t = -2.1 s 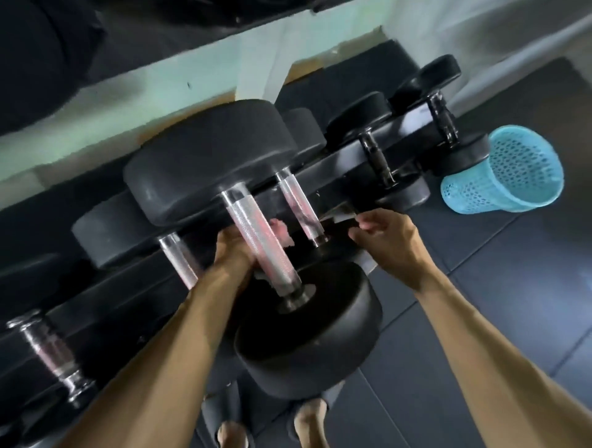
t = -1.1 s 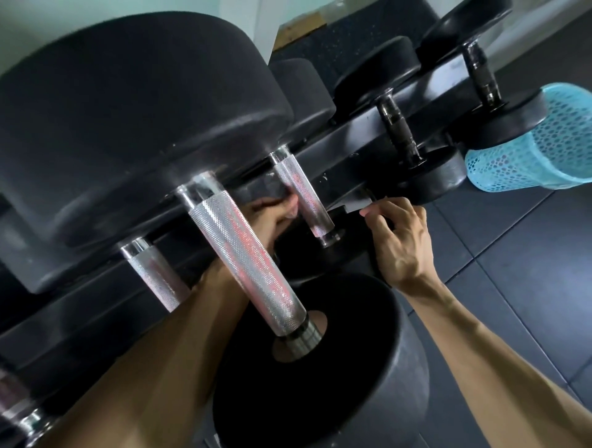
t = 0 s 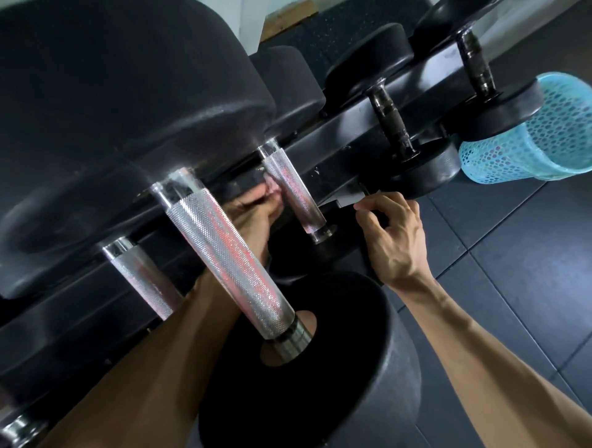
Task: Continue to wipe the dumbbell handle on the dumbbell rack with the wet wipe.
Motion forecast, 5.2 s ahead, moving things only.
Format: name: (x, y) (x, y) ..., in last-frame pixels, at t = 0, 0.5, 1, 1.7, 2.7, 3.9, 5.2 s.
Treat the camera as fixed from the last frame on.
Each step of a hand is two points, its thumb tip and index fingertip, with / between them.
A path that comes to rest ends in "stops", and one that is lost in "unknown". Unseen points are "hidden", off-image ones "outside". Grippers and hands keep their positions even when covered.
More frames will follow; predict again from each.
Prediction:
crumpled pink-stained wet wipe: (272, 185) (274, 184) (301, 217) (309, 224) (278, 179) (292, 167) hidden
left hand: (275, 202)/(281, 183) (277, 184)/(276, 176) (305, 224)/(302, 219) (319, 230)/(315, 223) (283, 180)/(280, 172) (292, 175)/(294, 161) (323, 224)/(326, 234)
right hand: (363, 209)/(350, 210) (363, 210)/(349, 208) (364, 209)/(351, 208) (364, 207)/(352, 208) (365, 209)/(352, 210) (366, 210)/(350, 211) (372, 209)/(363, 195)

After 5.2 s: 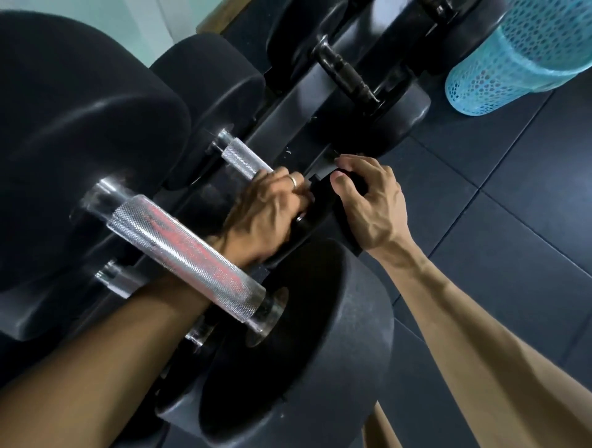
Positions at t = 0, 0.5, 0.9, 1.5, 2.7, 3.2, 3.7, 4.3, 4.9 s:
crumpled pink-stained wet wipe: hidden (267, 151) (239, 145) (243, 138) (143, 336) (238, 289) (203, 201) (185, 220) (142, 194)
left hand: (297, 201)/(303, 209) (270, 159)/(268, 162) (250, 151)/(248, 142) (247, 140)/(247, 138) (147, 346)/(155, 327) (212, 313)/(237, 319) (249, 287)/(256, 300) (267, 300)/(253, 308) (264, 300)/(262, 314)
right hand: (337, 172)/(329, 161) (337, 174)/(329, 162) (337, 174)/(329, 162) (337, 174)/(328, 163) (248, 321)/(211, 278) (247, 296)/(225, 286) (191, 201)/(193, 198) (186, 225)/(173, 226) (128, 202)/(139, 212)

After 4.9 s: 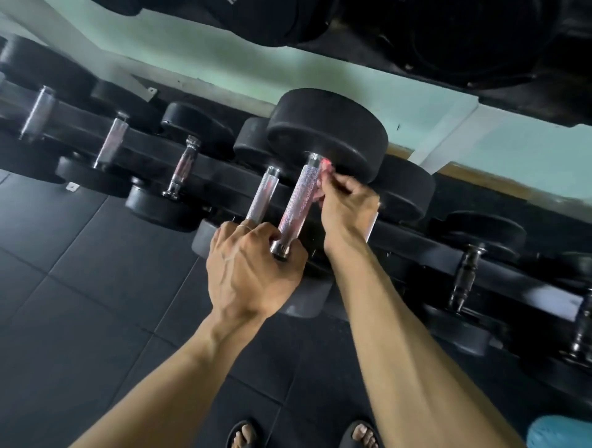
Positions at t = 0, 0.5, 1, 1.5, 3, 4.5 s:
crumpled pink-stained wet wipe: (324, 174) (311, 197) (302, 214) (313, 193) (312, 211) (287, 199)
left hand: (292, 241)/(282, 245) (296, 246)/(279, 240) (293, 243)/(278, 239) (291, 243)/(277, 240) (285, 242)/(256, 217) (283, 241)/(258, 222)
right hand: (318, 169)/(315, 175) (304, 206)/(306, 208) (301, 224)/(301, 222) (313, 192)/(322, 188) (305, 220)/(303, 205) (302, 214)/(309, 203)

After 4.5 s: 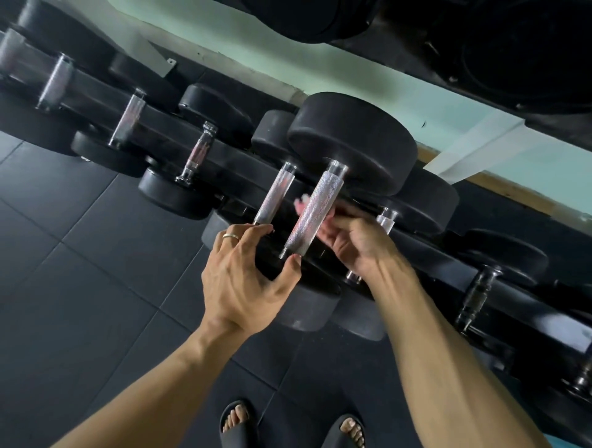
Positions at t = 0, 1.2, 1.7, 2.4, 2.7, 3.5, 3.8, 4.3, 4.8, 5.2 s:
crumpled pink-stained wet wipe: (303, 205) (284, 236) (309, 233) (303, 186) (314, 181) (314, 201) (336, 219) (292, 234) (307, 201) (309, 201)
left hand: (296, 254)/(271, 227) (295, 254)/(272, 228) (296, 248)/(282, 223) (304, 189)/(294, 186) (308, 188)/(314, 183) (315, 208)/(323, 205) (314, 214)/(330, 217) (285, 240)/(292, 233) (305, 210)/(305, 198) (306, 207)/(305, 196)
right hand: (317, 222)/(326, 212) (308, 258)/(295, 237) (311, 246)/(304, 218) (314, 253)/(307, 246) (315, 255)/(300, 259) (321, 260)/(303, 274) (321, 258)/(305, 278) (324, 260)/(306, 281) (325, 264)/(304, 293) (325, 264)/(305, 285)

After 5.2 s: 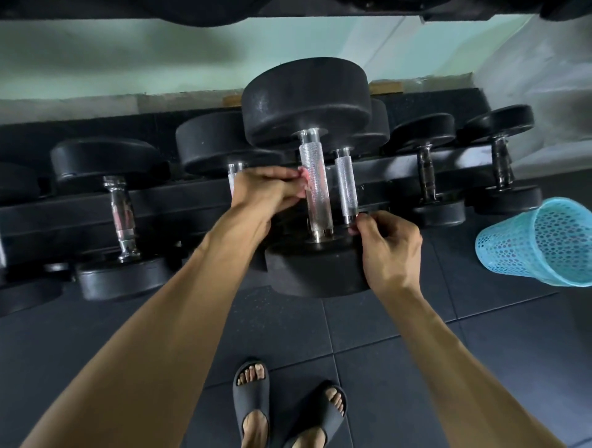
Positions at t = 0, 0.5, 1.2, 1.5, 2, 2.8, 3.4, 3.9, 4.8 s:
crumpled pink-stained wet wipe: (304, 179) (298, 167) (296, 146) (314, 222) (290, 191) (268, 157) (278, 171) (279, 154) (303, 218)
left hand: (305, 186)/(299, 177) (307, 181)/(302, 168) (310, 156)/(304, 146) (324, 228)/(314, 221) (316, 207)/(310, 202) (318, 158)/(324, 154) (325, 180)/(336, 168) (325, 155)/(335, 155) (330, 210)/(341, 219)
right hand: (363, 217)/(364, 243) (362, 218)/(364, 240) (365, 219)/(362, 237) (367, 220)/(373, 244) (361, 222)/(361, 246) (376, 219)/(356, 217) (387, 218)/(351, 215) (373, 220)/(358, 220) (390, 236)/(379, 217)

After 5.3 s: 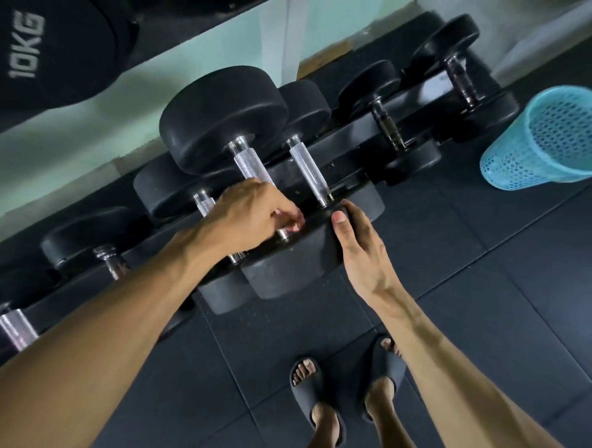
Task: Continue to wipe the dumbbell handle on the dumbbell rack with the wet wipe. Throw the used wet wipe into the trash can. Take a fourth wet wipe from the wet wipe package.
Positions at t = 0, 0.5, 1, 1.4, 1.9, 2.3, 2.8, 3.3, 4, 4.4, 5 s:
crumpled pink-stained wet wipe: (293, 223) (282, 202) (319, 193) (425, 176) (569, 139) (547, 157) (547, 157) hidden hidden hidden hidden
left hand: (295, 215)/(305, 213) (292, 204)/(297, 202) (356, 192)/(346, 180) (578, 159)/(569, 137) outside outside outside outside outside outside outside
right hand: (339, 211)/(338, 195) (341, 212)/(340, 197) (342, 204)/(351, 171) (586, 154)/(579, 163) outside outside outside outside outside outside outside

